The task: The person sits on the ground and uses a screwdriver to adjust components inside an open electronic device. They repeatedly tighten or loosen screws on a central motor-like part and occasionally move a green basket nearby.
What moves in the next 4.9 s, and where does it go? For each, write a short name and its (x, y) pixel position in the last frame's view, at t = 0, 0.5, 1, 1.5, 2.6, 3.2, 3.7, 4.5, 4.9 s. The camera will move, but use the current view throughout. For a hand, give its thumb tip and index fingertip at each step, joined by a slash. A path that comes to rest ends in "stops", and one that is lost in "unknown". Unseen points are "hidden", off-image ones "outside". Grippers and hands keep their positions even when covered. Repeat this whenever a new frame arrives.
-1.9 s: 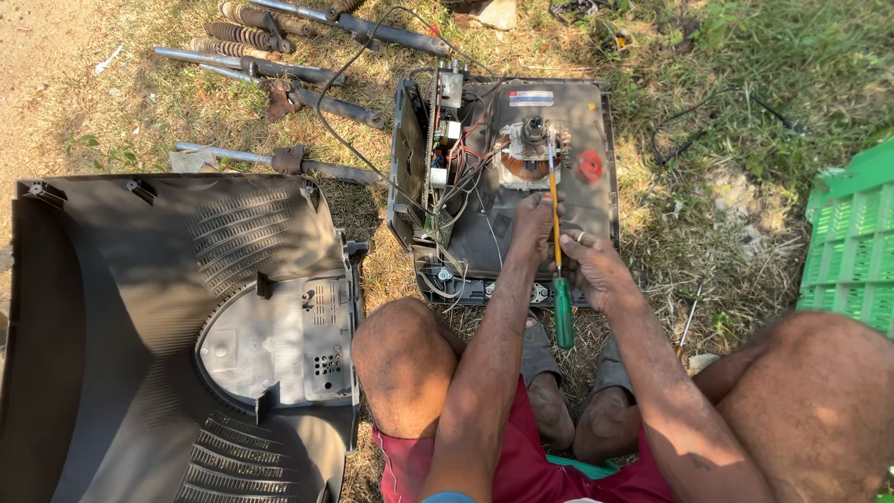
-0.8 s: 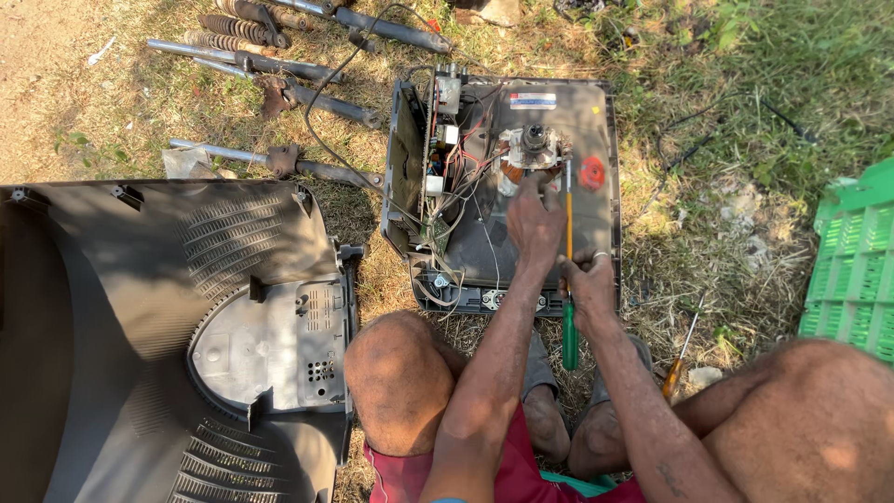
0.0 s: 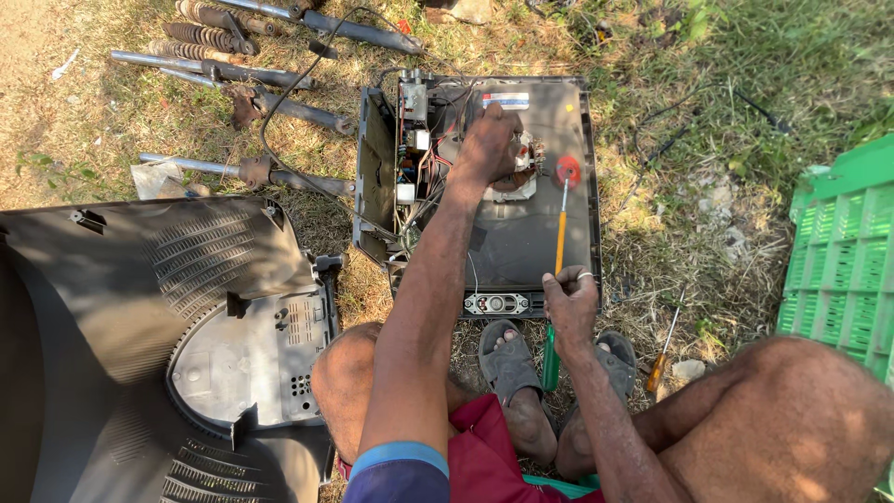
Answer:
green-handled screwdriver with yellow shaft: (559, 277) (563, 276) (555, 279) (563, 256) (835, 319) (561, 263) (563, 261) (588, 199) (582, 238)
left hand: (514, 145)/(518, 127) (513, 147)/(506, 116) (518, 143)/(497, 124) (517, 127)/(491, 127) (726, 319)/(735, 277) (551, 188)/(555, 206) (524, 147)/(496, 123) (500, 161)/(487, 122) (484, 161)/(491, 136)
right hand: (547, 276)/(558, 278) (551, 275)/(564, 276) (543, 277)/(555, 281) (560, 253)/(562, 231) (835, 287)/(821, 283) (560, 299)/(556, 284) (559, 294)/(556, 279) (587, 244)/(592, 223) (584, 271)/(586, 248)

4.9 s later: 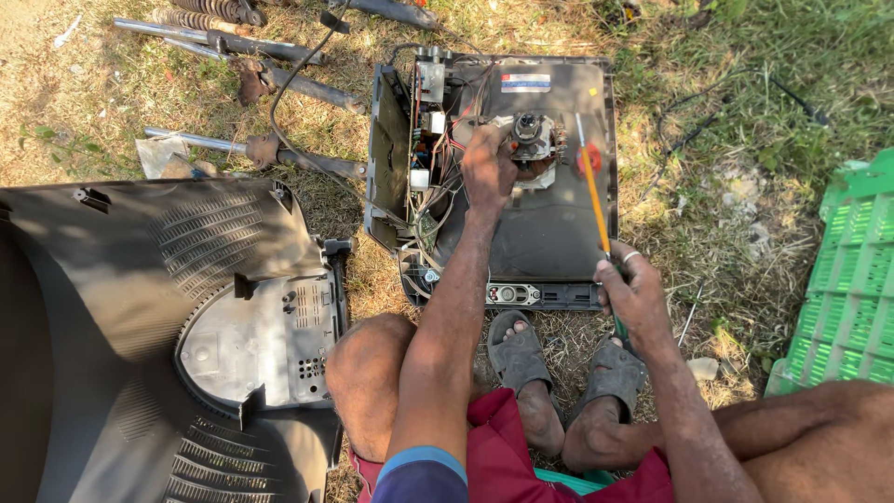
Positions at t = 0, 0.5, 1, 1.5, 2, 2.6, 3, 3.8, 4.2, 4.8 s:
green-handled screwdriver with yellow shaft: (602, 233) (583, 247) (567, 248) (535, 285) stops
orange-handled screwdriver with steel shaft: (682, 340) (682, 340) (682, 340) (682, 340) (673, 310) (568, 225) (559, 224) (548, 217) (553, 218) (549, 227)
left hand: (502, 148)/(510, 122) (518, 143)/(514, 131) (513, 143)/(507, 139) (529, 177)/(513, 133) (540, 158)/(508, 107) (549, 154)/(508, 104) (545, 158)/(510, 104) (539, 165)/(510, 112) (535, 165)/(510, 116) (515, 135)/(513, 108)
right hand: (602, 266)/(604, 243) (584, 285)/(587, 261) (572, 290)/(570, 264) (593, 298)/(598, 281) (661, 317)/(675, 313) (576, 240)/(581, 221) (568, 238)/(573, 221) (557, 245)/(548, 227) (562, 234)/(554, 223) (558, 232)/(543, 227)

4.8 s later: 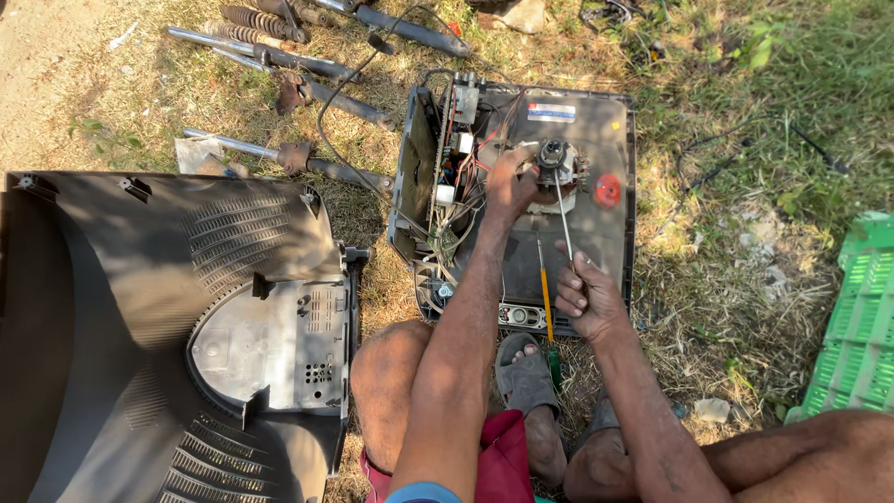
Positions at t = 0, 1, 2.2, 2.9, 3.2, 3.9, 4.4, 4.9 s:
orange-handled screwdriver with steel shaft: (568, 249) (556, 242) (606, 207) (598, 227) (600, 229) (603, 228) (597, 230) (580, 135)
left hand: (540, 159)/(540, 133) (531, 165)/(527, 159) (566, 167)/(531, 124) (574, 155)/(546, 139) (575, 150)/(535, 143) (552, 180)/(551, 139) (572, 154)/(537, 145) (546, 144)/(547, 151)
right hand: (575, 257)/(560, 251) (558, 253)/(564, 243) (601, 228)/(595, 228) (597, 247)/(592, 241) (599, 246)/(593, 243) (600, 249)/(593, 243) (593, 247)/(586, 243) (566, 138)/(572, 157)

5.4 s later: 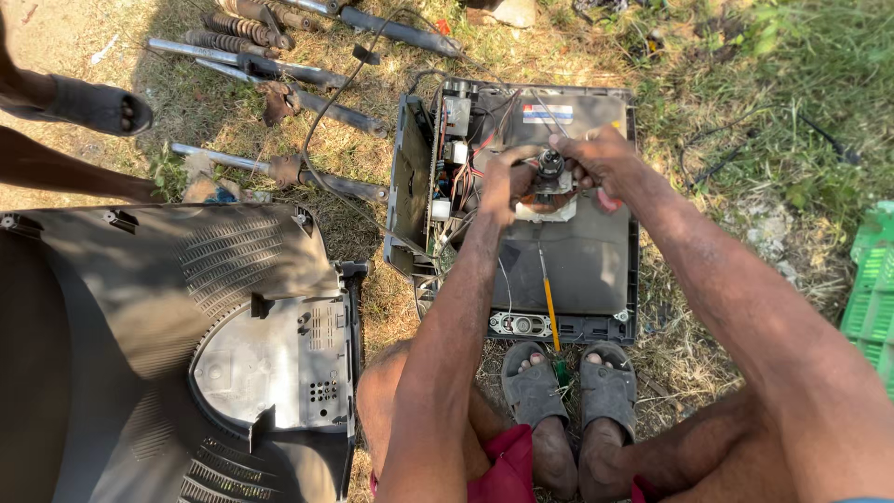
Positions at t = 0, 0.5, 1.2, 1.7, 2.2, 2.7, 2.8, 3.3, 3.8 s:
orange-handled screwdriver with steel shaft: (570, 142) (582, 149) (574, 145) (574, 141) (580, 162) (599, 219) (597, 222) (597, 166) (587, 153)
left hand: (540, 150)/(551, 139) (532, 161)/(538, 151) (528, 160)/(529, 151) (551, 174)/(547, 140) (563, 168)/(554, 138) (560, 161)/(540, 139) (559, 166)/(546, 139) (527, 132)/(513, 116) (535, 150)/(537, 135)
right hand: (551, 138)/(565, 159) (571, 152)/(574, 160) (564, 156)/(569, 161) (564, 155)/(566, 164) (574, 174)/(572, 180) (595, 228)/(590, 231) (592, 232)/(588, 235) (574, 175)/(576, 171) (561, 162)/(567, 170)

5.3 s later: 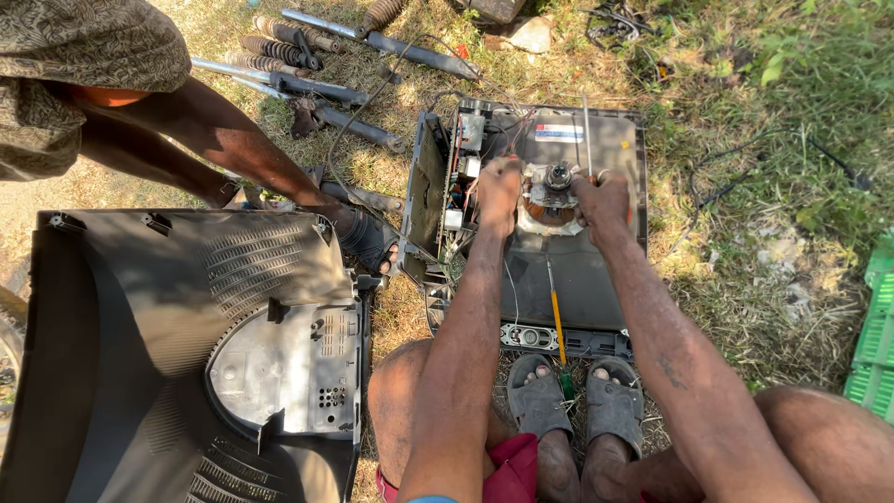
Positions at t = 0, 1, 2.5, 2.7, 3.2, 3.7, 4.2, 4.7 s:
orange-handled screwdriver with steel shaft: (590, 170) (584, 164) (587, 156) (587, 153) (562, 134) (612, 142) (589, 170) (585, 167)
left hand: (526, 149)/(536, 147) (545, 170)/(542, 165) (564, 198)/(548, 166) (564, 197)/(547, 166) (564, 194)/(541, 169) (534, 151)/(537, 140) (509, 159)/(513, 161) (539, 169)/(535, 173)
right hand: (573, 178)/(576, 179) (570, 174)/(572, 177) (572, 164)/(570, 165) (575, 165)/(578, 173) (555, 147)/(556, 150) (591, 149)/(594, 157) (569, 178)/(572, 175) (567, 179)/(569, 172)

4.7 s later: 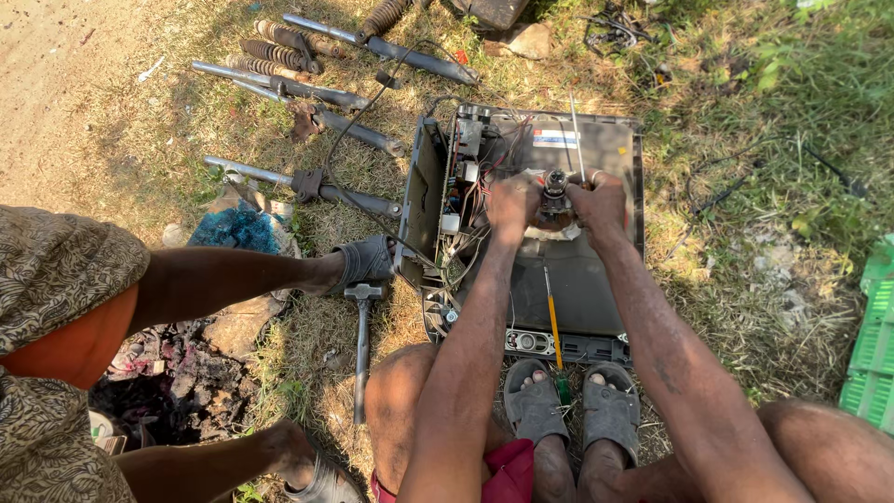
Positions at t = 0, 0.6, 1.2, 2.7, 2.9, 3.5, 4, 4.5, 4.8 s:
orange-handled screwdriver with steel shaft: (583, 173) (599, 145) (594, 180) (607, 159) (571, 191) (587, 186) (608, 164) (700, 165) (855, 218)
plastic magnet ring assembly: (555, 187) (558, 174) (511, 173) (550, 203) (554, 210) (573, 204) (600, 195) (672, 190) (809, 233)
left hand: (537, 174)/(533, 178) (543, 145)/(546, 146) (485, 150)/(501, 155) (519, 168)/(547, 181) (530, 173)/(563, 185) (556, 177)/(578, 165) (596, 168)/(602, 155) (674, 182)/(681, 177) (800, 229)/(814, 227)
right hand: (565, 185)/(567, 178) (572, 162)/(572, 157) (576, 188)/(579, 185) (582, 176)/(583, 180) (569, 213)/(579, 205) (565, 202)/(578, 205) (588, 177)/(598, 184) (677, 186)/(682, 189) (806, 236)/(817, 242)

